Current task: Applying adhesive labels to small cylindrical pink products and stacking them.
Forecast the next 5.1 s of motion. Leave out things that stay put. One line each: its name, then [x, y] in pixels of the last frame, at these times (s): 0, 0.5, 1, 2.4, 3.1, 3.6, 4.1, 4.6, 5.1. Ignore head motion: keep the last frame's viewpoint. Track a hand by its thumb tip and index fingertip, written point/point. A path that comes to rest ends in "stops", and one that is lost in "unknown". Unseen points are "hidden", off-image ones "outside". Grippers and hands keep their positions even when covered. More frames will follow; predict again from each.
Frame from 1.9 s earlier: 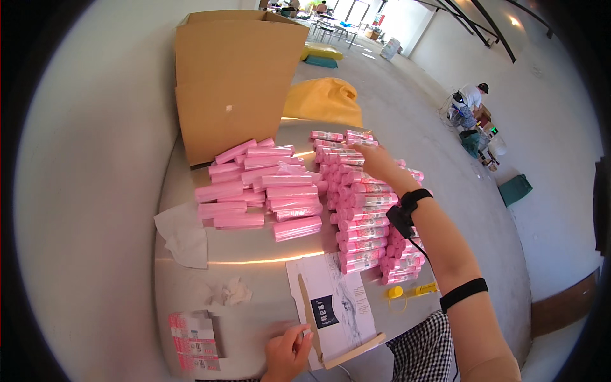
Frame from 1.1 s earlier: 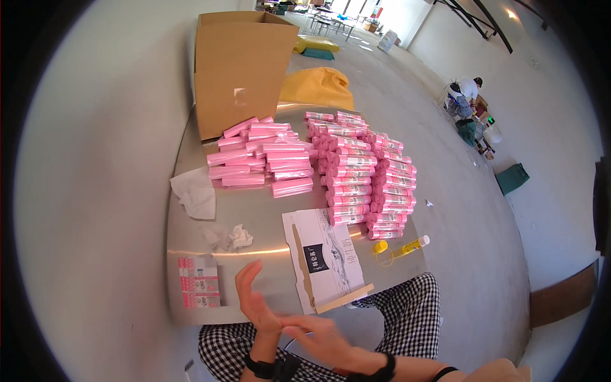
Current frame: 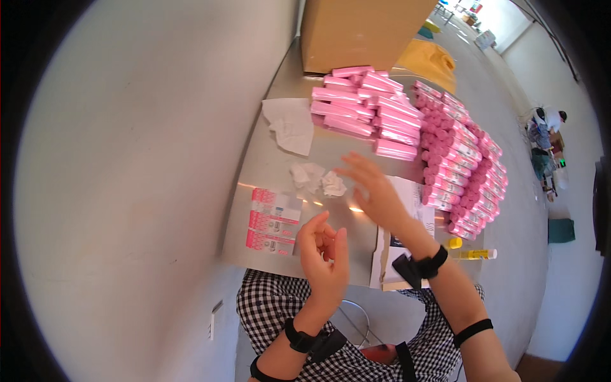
pink and grey printed label with white back: [273, 222] [273, 224] [406, 266] [401, 264] [403, 261] [404, 260] [414, 262] stops
thin, loosely crumpled white wipe: [306, 176] [306, 176] [306, 176] [306, 176] [306, 176] [395, 181] [419, 279] [426, 293] [458, 268]
left hand: [343, 233]/[324, 215] [349, 265]/[337, 252] [366, 278]/[354, 263] [398, 295]/[411, 270] [416, 285]/[417, 265] [409, 289]/[416, 273] [419, 289]/[424, 281] [422, 300]/[420, 303] [406, 296]/[418, 274]
right hand: [359, 191]/[338, 171] [296, 261]/[284, 242] [419, 281]/[421, 272] [413, 272]/[421, 259] [325, 213]/[310, 200] [421, 191]/[423, 186] [426, 287]/[422, 277] [425, 287]/[428, 283] [464, 265]/[463, 257]

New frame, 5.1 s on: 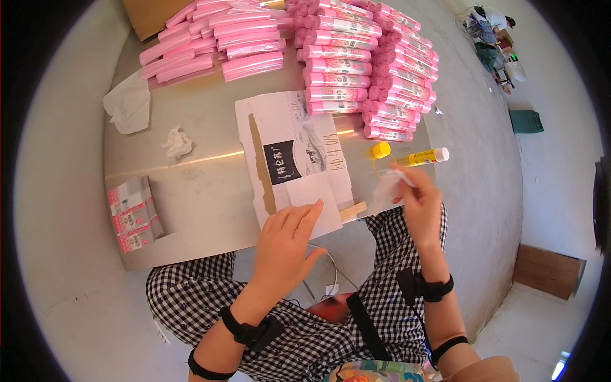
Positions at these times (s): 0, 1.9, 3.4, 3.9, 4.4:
pink and grey printed label with white back: [314, 200] [293, 269] stops
thin, loosely crumpled white wipe: [390, 187] [338, 173] [324, 170] stops
left hand: [320, 244]/[321, 213] [299, 240]/[294, 241] [297, 236]/[292, 239] stops
right hand: [399, 180]/[394, 170] [338, 175]/[335, 169] [323, 172]/[322, 171] [326, 176]/[322, 173] [330, 172]/[329, 168]

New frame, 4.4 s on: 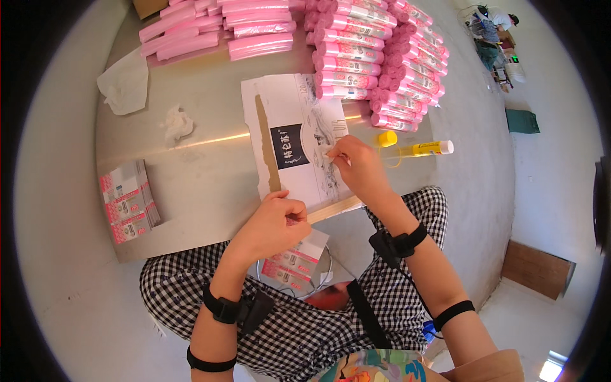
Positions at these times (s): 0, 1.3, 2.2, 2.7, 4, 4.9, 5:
thin, loosely crumpled white wipe: [328, 156] [292, 159] [284, 172] [342, 162] [281, 162] [347, 148] [367, 150]
right hand: [337, 158]/[335, 155] [301, 169]/[297, 163] [291, 169]/[286, 166] [345, 158]/[343, 154] [297, 172]/[288, 164] [356, 158]/[354, 153] [372, 149]/[372, 146]

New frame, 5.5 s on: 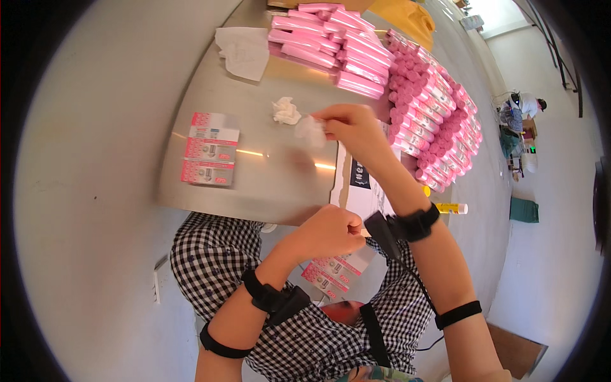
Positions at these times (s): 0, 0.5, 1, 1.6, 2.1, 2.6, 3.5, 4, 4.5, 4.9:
thin, loosely crumpled white wipe: [310, 133] [274, 125] [271, 119] [264, 118] stops
small crumpled white tissue wad: [285, 111] [285, 111] [285, 111] [285, 111] [344, 129] [385, 197] [384, 195] [382, 190] [387, 189] [348, 193]
left hand: [353, 239]/[347, 237] [353, 227]/[340, 226] [352, 227]/[335, 228] [353, 228]/[341, 231] [351, 230]/[342, 229] [354, 242]/[347, 243] stops
right hand: [323, 125]/[312, 114] [290, 113]/[281, 116] [280, 118]/[274, 108] [297, 103]/[288, 82] [351, 134]/[355, 136] [391, 208]/[389, 193] [389, 205]/[383, 201] [384, 197]/[386, 193] [392, 202]/[390, 193] [359, 206]/[354, 195]

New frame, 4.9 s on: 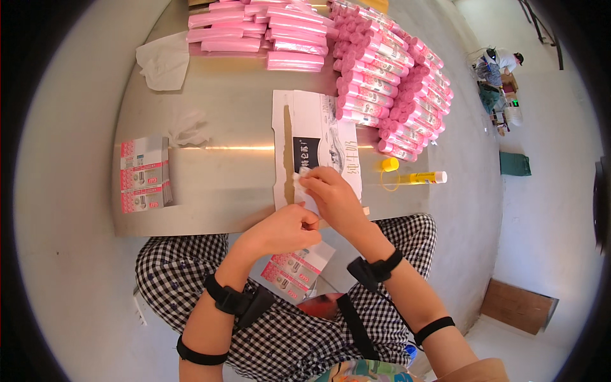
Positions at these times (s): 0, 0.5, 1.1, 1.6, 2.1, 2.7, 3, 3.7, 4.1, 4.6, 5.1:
pink and grey printed label with white back: [297, 270] [298, 268] [294, 268] [296, 272] [271, 266] [261, 257] [262, 252] [270, 251] [271, 249] [271, 248] [258, 273]
small crumpled white tissue wad: [299, 180] [302, 175] [339, 163] [366, 140] [229, 116] [243, 103] [238, 122] [232, 120] [230, 121] [236, 132] [219, 121]
left hand: [312, 237]/[303, 238] [313, 236]/[304, 238] [308, 236]/[299, 239] [313, 235]/[307, 238] [277, 225]/[276, 229] [263, 220]/[260, 221] [261, 217]/[263, 220] [271, 212]/[270, 218] [268, 211]/[271, 215] [267, 210]/[270, 215] [246, 233]/[245, 235]
right hand: [314, 192]/[305, 182] [317, 190]/[309, 182] [352, 173]/[345, 167] [373, 149]/[376, 147] [248, 112]/[235, 102] [261, 96]/[256, 95] [256, 113]/[247, 106] [259, 103]/[255, 102] [253, 94]/[246, 99] [235, 94]/[232, 106] [267, 115]/[240, 90]

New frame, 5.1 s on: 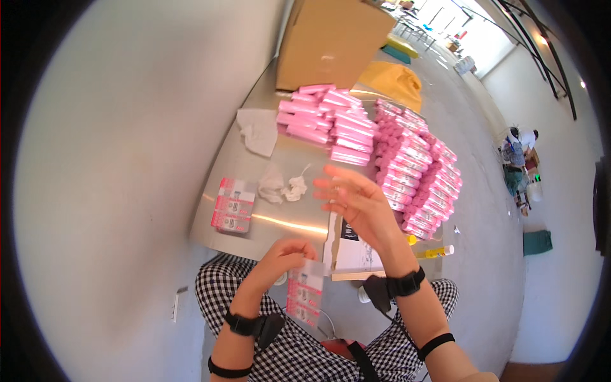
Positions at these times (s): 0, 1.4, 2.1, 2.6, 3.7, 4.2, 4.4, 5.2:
pink and grey printed label with white back: [305, 292] hidden [351, 308] [358, 289] [358, 272] [358, 258] stops
left hand: [306, 261]/[304, 264] [318, 381]/[315, 376] [329, 295]/[331, 294] [340, 291]/[339, 282] [334, 265]/[329, 270] [350, 281]/[348, 258] [352, 288]/[363, 263] [352, 284]/[360, 262]
right hand: [342, 188]/[328, 170] [444, 338]/[443, 315] [384, 325]/[378, 318] [402, 308]/[393, 313] [373, 282]/[377, 268] [367, 270]/[372, 258] [367, 271]/[371, 259] [432, 254]/[445, 246]

